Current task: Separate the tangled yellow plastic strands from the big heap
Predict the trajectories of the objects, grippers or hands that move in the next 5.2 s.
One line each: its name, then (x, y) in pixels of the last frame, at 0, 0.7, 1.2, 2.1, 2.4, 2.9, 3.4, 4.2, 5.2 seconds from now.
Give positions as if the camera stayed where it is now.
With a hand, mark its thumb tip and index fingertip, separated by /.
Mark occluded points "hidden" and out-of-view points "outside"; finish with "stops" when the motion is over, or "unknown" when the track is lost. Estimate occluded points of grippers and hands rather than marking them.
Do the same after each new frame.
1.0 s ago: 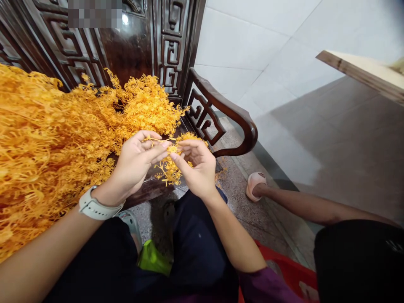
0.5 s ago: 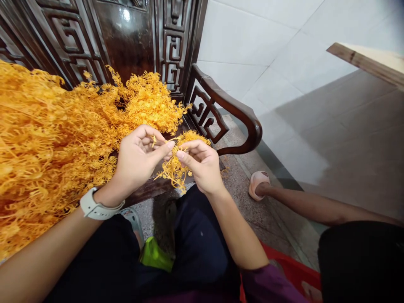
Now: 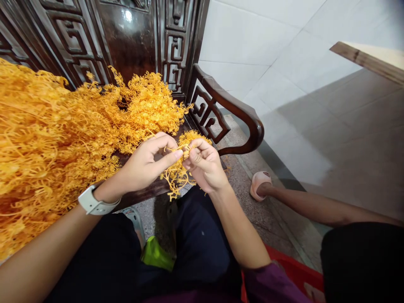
yellow plastic branching strand: (175, 173) (165, 185) (157, 158) (150, 168) (150, 168) (150, 165) (149, 167) (163, 143) (180, 144)
left hand: (183, 153)/(177, 159) (175, 141)/(163, 152) (157, 124)/(153, 133) (164, 130)/(158, 139) (164, 128)/(157, 138) (152, 115)/(155, 132) (149, 117)/(150, 129) (156, 120)/(158, 129) (175, 150)/(184, 142)
right hand: (188, 152)/(190, 150) (197, 171)/(198, 170) (202, 143)/(204, 146) (194, 160)/(198, 164) (194, 166)/(200, 172) (184, 157)/(180, 165) (171, 167)/(178, 175) (157, 168)/(158, 150) (193, 143)/(191, 140)

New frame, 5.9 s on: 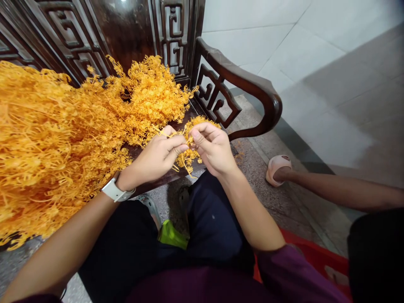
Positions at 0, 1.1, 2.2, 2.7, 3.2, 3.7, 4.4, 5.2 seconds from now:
yellow plastic branching strand: (180, 141) (172, 176) (163, 158) (168, 153) (164, 147) (162, 151) (163, 148) (164, 132)
left hand: (187, 146)/(178, 157) (187, 154)/(169, 167) (173, 123)/(173, 135) (161, 114)/(170, 120) (139, 102)/(162, 106) (132, 99)/(159, 98) (155, 121)/(152, 102) (160, 121)/(148, 99)
right hand: (190, 131)/(192, 135) (198, 146)/(196, 152) (210, 123)/(209, 118) (180, 148)/(176, 146) (180, 150)/(184, 155) (184, 146)/(189, 150) (223, 114)/(225, 125) (241, 110)/(238, 122)

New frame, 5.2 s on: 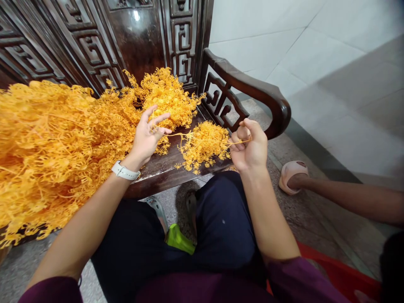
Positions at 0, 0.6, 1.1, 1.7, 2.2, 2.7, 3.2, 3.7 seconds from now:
yellow plastic branching strand: (174, 137) (172, 135) (182, 126) (197, 135) (230, 118) (308, 131) hidden hidden
left hand: (170, 127)/(159, 107) (176, 130)/(167, 119) (170, 122)/(166, 115) (200, 151)/(193, 132) (188, 141)/(183, 122) (162, 150)/(163, 147) (157, 142)/(156, 143) (129, 117)/(130, 112)
right hand: (247, 116)/(245, 127) (236, 123)/(245, 128) (213, 131)/(217, 125) (197, 144)/(201, 133) (225, 124)/(228, 127) (289, 143)/(302, 137) (283, 133)/(281, 132) (177, 140)/(172, 135)

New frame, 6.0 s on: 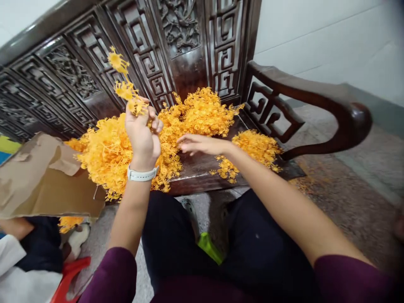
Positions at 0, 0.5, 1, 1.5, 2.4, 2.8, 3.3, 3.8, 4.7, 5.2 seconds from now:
long yellow plastic flower strand: (128, 91) (51, 92) (157, 151) (190, 169) (188, 167) hidden hidden hidden hidden hidden
yellow plastic flower sprig: hidden hidden (210, 117) (245, 72) (205, 128) (201, 132) (214, 128) (208, 137) (204, 137) (202, 147)
left hand: (149, 101)/(144, 103) (94, 88)/(81, 84) unknown
right hand: (180, 150)/(177, 148) (177, 160)/(179, 160) (205, 118)/(212, 119) (262, 74)/(242, 87) (215, 125)/(220, 124) (211, 129)/(210, 127) (211, 121)/(220, 109) (203, 139)/(205, 131) (212, 125)/(223, 117) (248, 119)/(254, 117)

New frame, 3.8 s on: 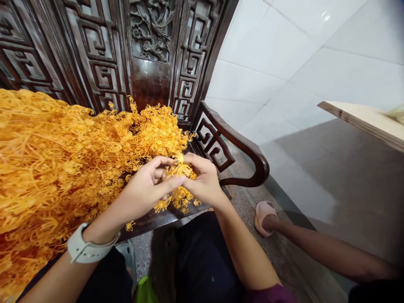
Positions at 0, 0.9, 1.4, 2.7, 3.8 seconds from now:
yellow plastic flower sprig: (179, 173) (177, 173) (169, 184) (184, 172) (178, 190)
left hand: (185, 177)/(179, 166) (187, 171)/(187, 178) (178, 181)/(177, 185) (184, 171)/(184, 179) (190, 176)/(183, 183)
right hand: (173, 175)/(175, 164) (189, 161)/(199, 152) (205, 151)/(209, 150) (190, 153)/(196, 164) (197, 163)/(194, 163)

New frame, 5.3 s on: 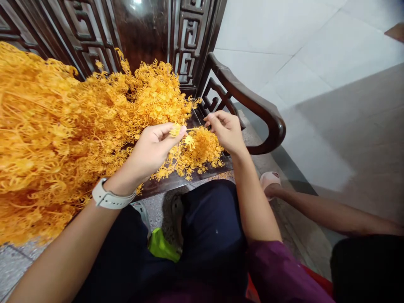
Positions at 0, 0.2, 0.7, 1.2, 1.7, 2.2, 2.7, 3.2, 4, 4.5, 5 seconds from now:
yellow plastic flower sprig: (181, 137) (175, 136) (177, 137) (184, 132) (185, 137) (185, 141) (186, 145) (178, 139) (183, 137) (184, 134) (181, 147)
left hand: (190, 126)/(177, 145) (195, 128)/(179, 145) (177, 138)/(172, 151) (187, 137)/(186, 147) (180, 151)/(182, 159) (183, 140)/(182, 142) (187, 136)/(183, 140) (182, 129)/(178, 133) (181, 132)/(181, 141) (181, 137)/(182, 141) (179, 146)/(183, 145)
right hand: (206, 117)/(204, 124) (193, 120)/(187, 124) (177, 142)/(183, 132) (190, 122)/(197, 127) (190, 115)/(196, 124) (214, 131)/(215, 131) (211, 119)/(210, 124) (186, 140)/(186, 131) (185, 138)/(192, 138) (180, 137)/(194, 144) (194, 118)/(198, 129)

